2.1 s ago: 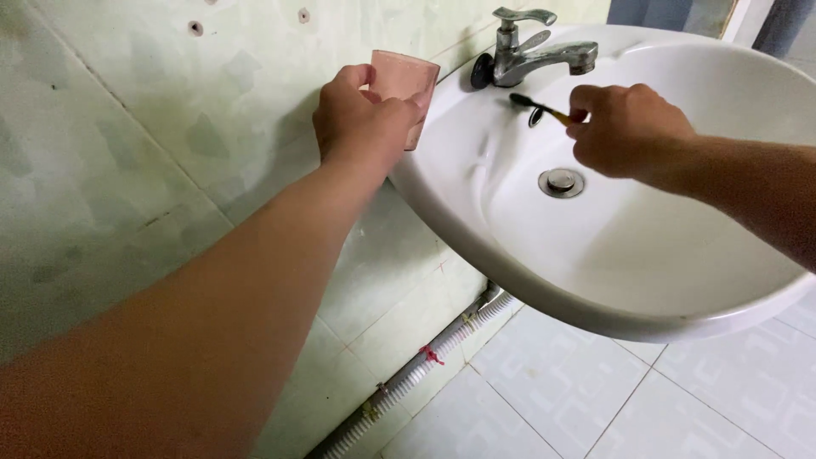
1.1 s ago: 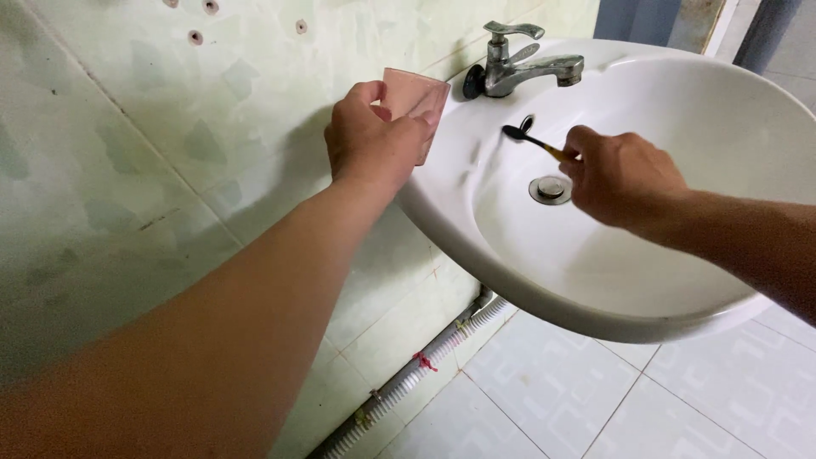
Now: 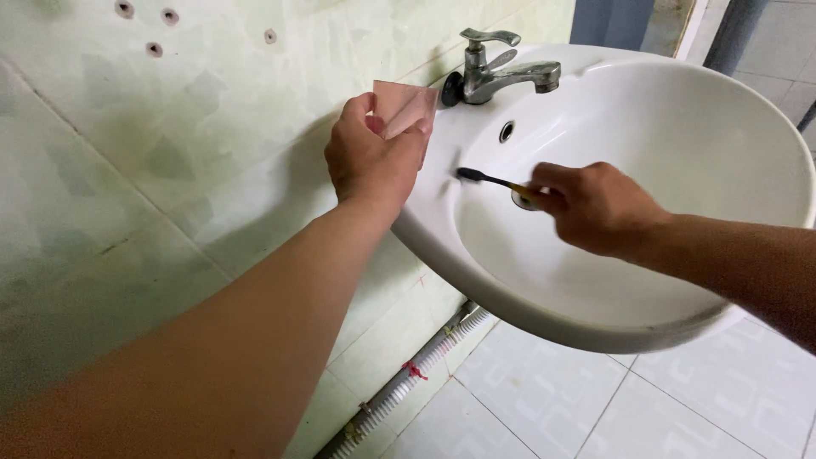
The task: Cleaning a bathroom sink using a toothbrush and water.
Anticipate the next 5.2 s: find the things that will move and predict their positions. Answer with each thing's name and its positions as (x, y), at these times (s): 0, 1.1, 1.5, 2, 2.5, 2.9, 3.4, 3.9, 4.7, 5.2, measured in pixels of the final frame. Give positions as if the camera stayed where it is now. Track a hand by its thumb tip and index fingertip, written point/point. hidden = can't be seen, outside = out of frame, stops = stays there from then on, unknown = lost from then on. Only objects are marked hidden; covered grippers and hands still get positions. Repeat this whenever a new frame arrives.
translucent pink plastic cup: (400, 120) (387, 104) (387, 102) (380, 103) (374, 103) (376, 101) (373, 105) (380, 103) (443, 81) (478, 82)
yellow and black toothbrush: (535, 195) (548, 140) (517, 153) (493, 182) (495, 142) (502, 129) (501, 138) (530, 135) (616, 83) (640, 72)
left hand: (424, 122)/(372, 101) (414, 108)/(363, 86) (411, 108)/(361, 84) (404, 107)/(352, 85) (401, 106)/(349, 85) (399, 107)/(349, 87) (398, 109)/(345, 89) (408, 108)/(359, 86) (467, 93)/(417, 63) (498, 94)/(453, 60)
right hand: (524, 200)/(529, 203) (546, 152)/(543, 149) (517, 163)/(511, 162) (510, 180)/(499, 178) (504, 149)/(496, 150) (495, 141)/(494, 143) (506, 158)/(494, 153) (529, 154)/(522, 147) (603, 92)/(613, 94) (632, 76)/(644, 80)

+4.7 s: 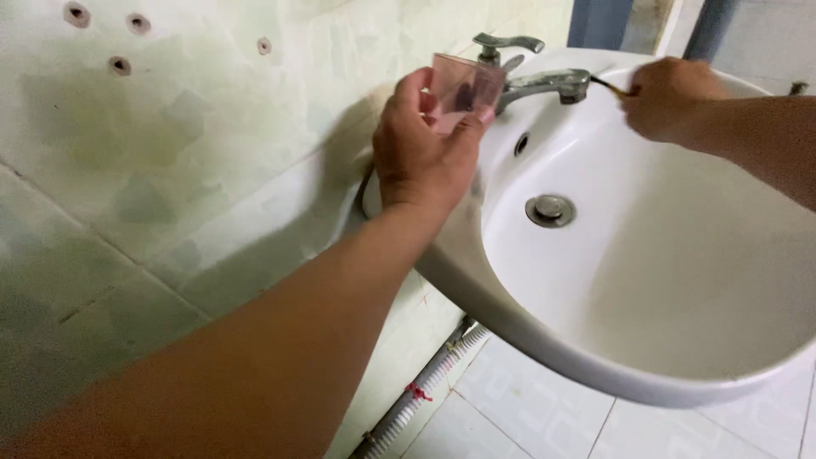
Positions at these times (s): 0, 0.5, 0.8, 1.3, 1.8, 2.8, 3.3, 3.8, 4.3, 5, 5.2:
translucent pink plastic cup: (462, 98) (501, 100) (496, 101) (483, 104) (482, 107) (483, 105) (486, 106) (486, 108) (487, 107) (461, 108) (451, 102)
yellow and black toothbrush: (634, 98) (657, 86) (612, 78) (633, 93) (635, 104) (585, 99) (590, 122) (639, 108) (631, 113) (572, 149) (556, 174)
left hand: (490, 113)/(432, 76) (524, 114)/(472, 74) (521, 114)/(470, 76) (511, 112)/(455, 79) (509, 114)/(454, 83) (510, 113)/(458, 80) (513, 115)/(460, 83) (513, 118)/(462, 85) (515, 116)/(461, 84) (488, 109)/(431, 87) (475, 112)/(423, 83)
right hand: (620, 107)/(629, 109) (649, 90)/(660, 94) (611, 84)/(618, 87) (623, 104)/(626, 103) (619, 111)/(621, 110) (578, 101)/(580, 102) (602, 126)/(600, 126) (629, 119)/(630, 122) (619, 124)/(617, 128) (564, 157)/(562, 156) (554, 174)/(550, 173)

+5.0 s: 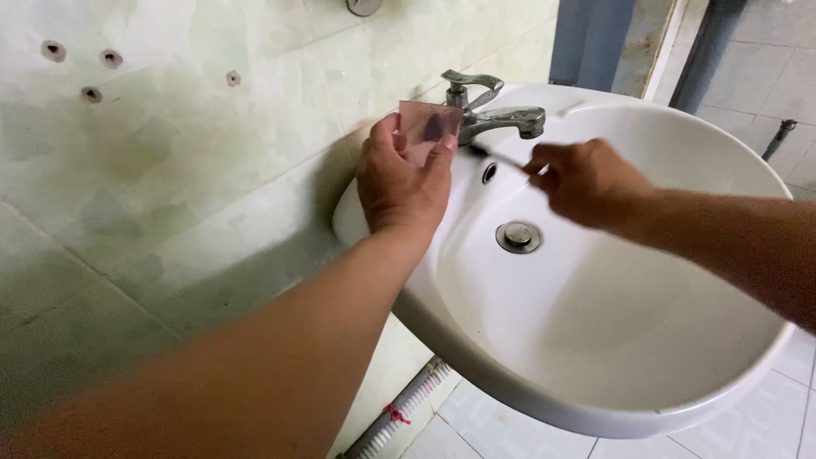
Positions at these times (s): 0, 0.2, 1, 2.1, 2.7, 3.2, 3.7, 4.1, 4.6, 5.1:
translucent pink plastic cup: (427, 138) (416, 133) (433, 150) (460, 143) (475, 172) (458, 174) (451, 174) (460, 170) (499, 192) (528, 220)
yellow and black toothbrush: (538, 175) (522, 199) (533, 218) (543, 211) (584, 234) (637, 226) (614, 283) (587, 317) (707, 254) (765, 266)
left hand: (451, 139)/(399, 118) (438, 142)/(390, 115) (465, 169)/(422, 139) (480, 172)/(449, 116) (470, 204)/(493, 158) (477, 193)/(435, 137) (474, 184)/(427, 143) (481, 183)/(429, 137) (515, 205)/(457, 159) (541, 234)/(484, 191)
right hand: (530, 182)/(530, 181) (519, 199)/(517, 198) (526, 215)/(530, 217) (544, 212)/(544, 209) (583, 242)/(580, 241) (642, 245)/(635, 247) (624, 283)/(612, 280) (600, 319)/(606, 322) (703, 266)/(711, 266) (757, 274)/(763, 258)

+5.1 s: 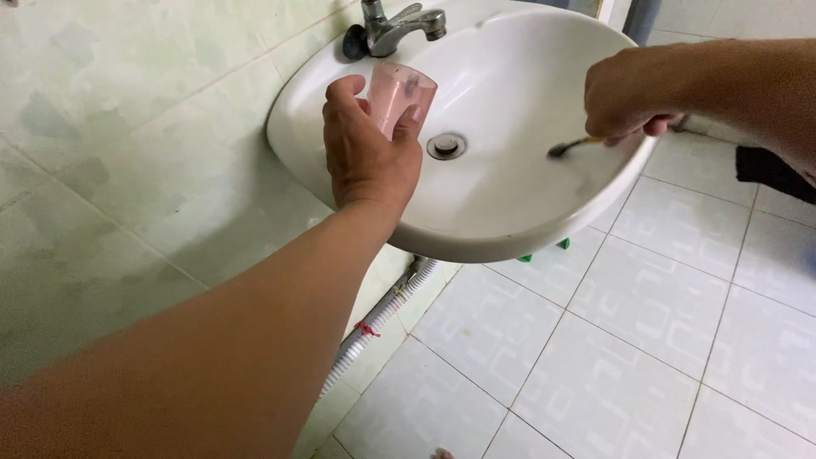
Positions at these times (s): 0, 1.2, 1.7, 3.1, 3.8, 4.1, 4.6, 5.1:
translucent pink plastic cup: (398, 103) (386, 117) (386, 120) (381, 116) (381, 124) (378, 121) (364, 104) (334, 71)
yellow and black toothbrush: (608, 136) (626, 149) (567, 180) (512, 184) (519, 193) (492, 197) (460, 196) (457, 160)
left hand: (411, 115)/(358, 81) (417, 135)/(358, 94) (417, 137)/(360, 99) (414, 131)/(349, 93) (413, 143)/(351, 99) (412, 139)/(350, 99) (398, 108)/(333, 88) (368, 78)/(309, 53)
right hand: (601, 143)/(608, 131) (622, 148)/(641, 147) (569, 179)/(582, 178) (516, 187)/(523, 185) (512, 196)/(518, 194) (494, 203)/(501, 201) (459, 202)/(466, 203) (452, 175)/(462, 177)

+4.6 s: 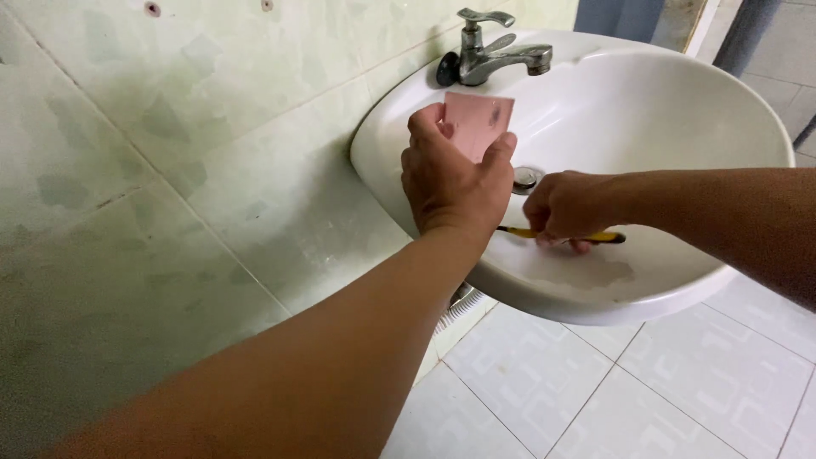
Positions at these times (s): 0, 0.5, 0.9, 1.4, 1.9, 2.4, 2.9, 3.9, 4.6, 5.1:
translucent pink plastic cup: (474, 130) (446, 92) (420, 95) (412, 97) (410, 97) (419, 98) (427, 104) (429, 102) (431, 103) (436, 102)
yellow and black toothbrush: (546, 235) (546, 195) (502, 228) (484, 216) (477, 199) (481, 195) (575, 238) (574, 242) (566, 257) (591, 260)
left hand: (511, 139)/(445, 110) (480, 103)/(424, 71) (452, 96)/(393, 77) (446, 97)/(385, 81) (444, 97)/(383, 80) (451, 103)/(393, 81) (457, 111)/(402, 88) (459, 109)/(406, 87) (461, 111)/(409, 86) (467, 116)/(414, 82)
right hand: (544, 241)/(551, 243) (537, 210)/(548, 213) (493, 226)/(508, 233) (474, 197)/(479, 207) (471, 183)/(469, 194) (470, 176)/(474, 193) (568, 244)/(577, 241) (567, 243)/(578, 243) (574, 263)/(580, 261) (597, 268)/(615, 266)

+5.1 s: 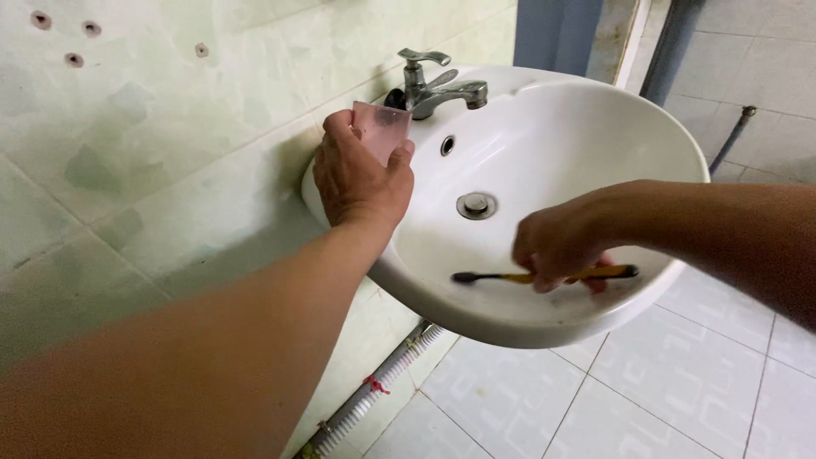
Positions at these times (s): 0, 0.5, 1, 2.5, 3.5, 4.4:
translucent pink plastic cup: (379, 136) (447, 142) (471, 178) (456, 195) (463, 199) (462, 203)
yellow and black toothbrush: (542, 277) (643, 210) (638, 233) (651, 259) (663, 258) (679, 228)
left hand: (410, 147)/(356, 119) (480, 155)/(417, 119) (505, 192)/(446, 153) (490, 208)/(431, 176) (498, 213)/(438, 180) (495, 215)/(437, 182)
right hand: (548, 284)/(565, 280) (623, 220)/(643, 222) (642, 238)/(647, 236) (656, 251)/(687, 253) (664, 255)/(699, 250) (674, 228)/(698, 216)

